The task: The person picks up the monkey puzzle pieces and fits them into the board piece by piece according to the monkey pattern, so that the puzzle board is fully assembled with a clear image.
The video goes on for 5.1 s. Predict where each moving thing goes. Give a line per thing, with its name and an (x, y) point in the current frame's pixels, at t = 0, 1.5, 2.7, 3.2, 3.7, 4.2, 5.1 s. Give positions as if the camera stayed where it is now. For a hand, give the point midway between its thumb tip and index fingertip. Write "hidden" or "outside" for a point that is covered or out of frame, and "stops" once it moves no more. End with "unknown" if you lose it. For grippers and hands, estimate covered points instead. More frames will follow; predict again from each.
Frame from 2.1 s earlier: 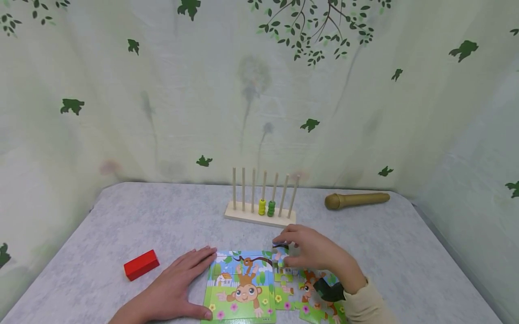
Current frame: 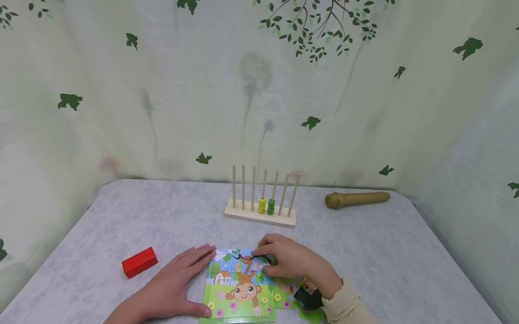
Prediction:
right hand: (249, 261) (249, 263) (267, 265) (271, 269) stops

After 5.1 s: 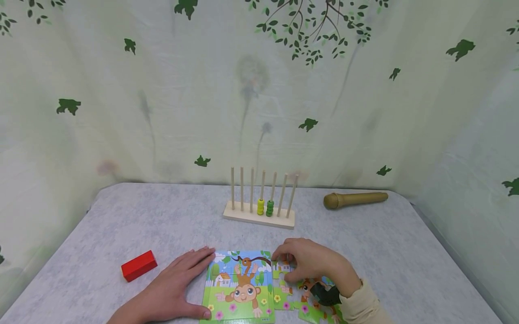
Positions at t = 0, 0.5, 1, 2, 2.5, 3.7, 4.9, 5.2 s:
puzzle piece with small house: (281, 271) (281, 267) (277, 263) (264, 262) (253, 262) (230, 277) (224, 283) (223, 283)
right hand: (271, 269) (271, 267) (268, 262) (255, 260) (244, 261) (221, 275) (213, 286) (212, 286)

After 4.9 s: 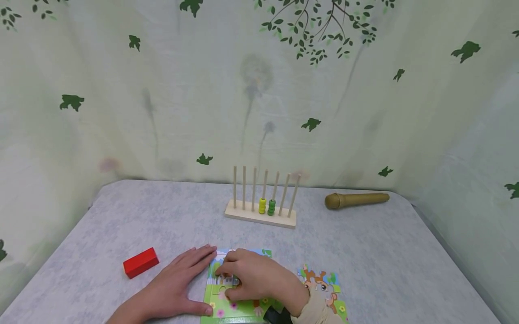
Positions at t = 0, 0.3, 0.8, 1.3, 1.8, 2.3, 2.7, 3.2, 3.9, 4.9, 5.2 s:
right hand: (215, 284) (214, 284) (212, 283) (212, 284) (212, 276) (229, 265) (245, 264) (262, 267) (280, 275) (297, 279) (298, 280)

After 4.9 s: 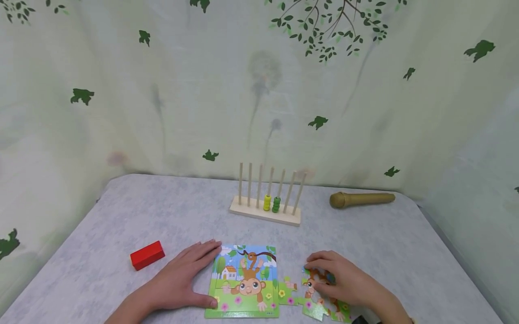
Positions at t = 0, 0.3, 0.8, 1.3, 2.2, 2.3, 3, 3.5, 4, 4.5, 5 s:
puzzle piece with monkey body and eye: (311, 279) (311, 279) (312, 278) (311, 277) (297, 269) (294, 267) (268, 267) (256, 274) (248, 277) stops
right hand: (300, 277) (302, 277) (302, 276) (301, 274) (288, 265) (285, 264) (259, 265) (247, 273) (240, 278) stops

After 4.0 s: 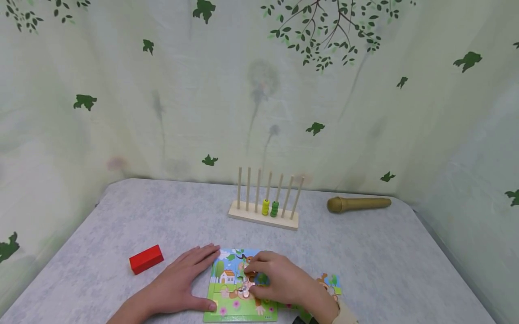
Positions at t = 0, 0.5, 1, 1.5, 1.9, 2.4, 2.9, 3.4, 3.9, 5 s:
right hand: (239, 281) (238, 282) (237, 283) (237, 282) (239, 285) (245, 288) (257, 281) (272, 271) (289, 261) (304, 270)

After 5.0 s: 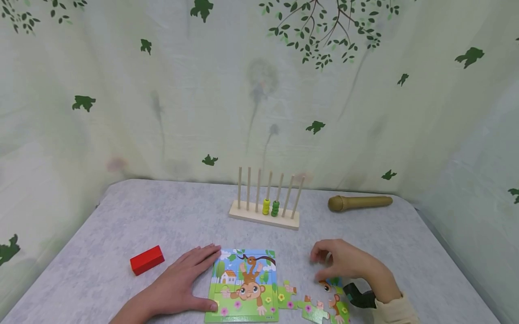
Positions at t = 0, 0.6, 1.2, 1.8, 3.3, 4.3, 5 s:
puzzle piece with monkey eye and green tree: (331, 284) (331, 284) (330, 283) (328, 280) (316, 267) (305, 259) (285, 267)
right hand: (306, 270) (307, 276) (307, 275) (308, 273) (310, 270) (300, 259) (281, 267)

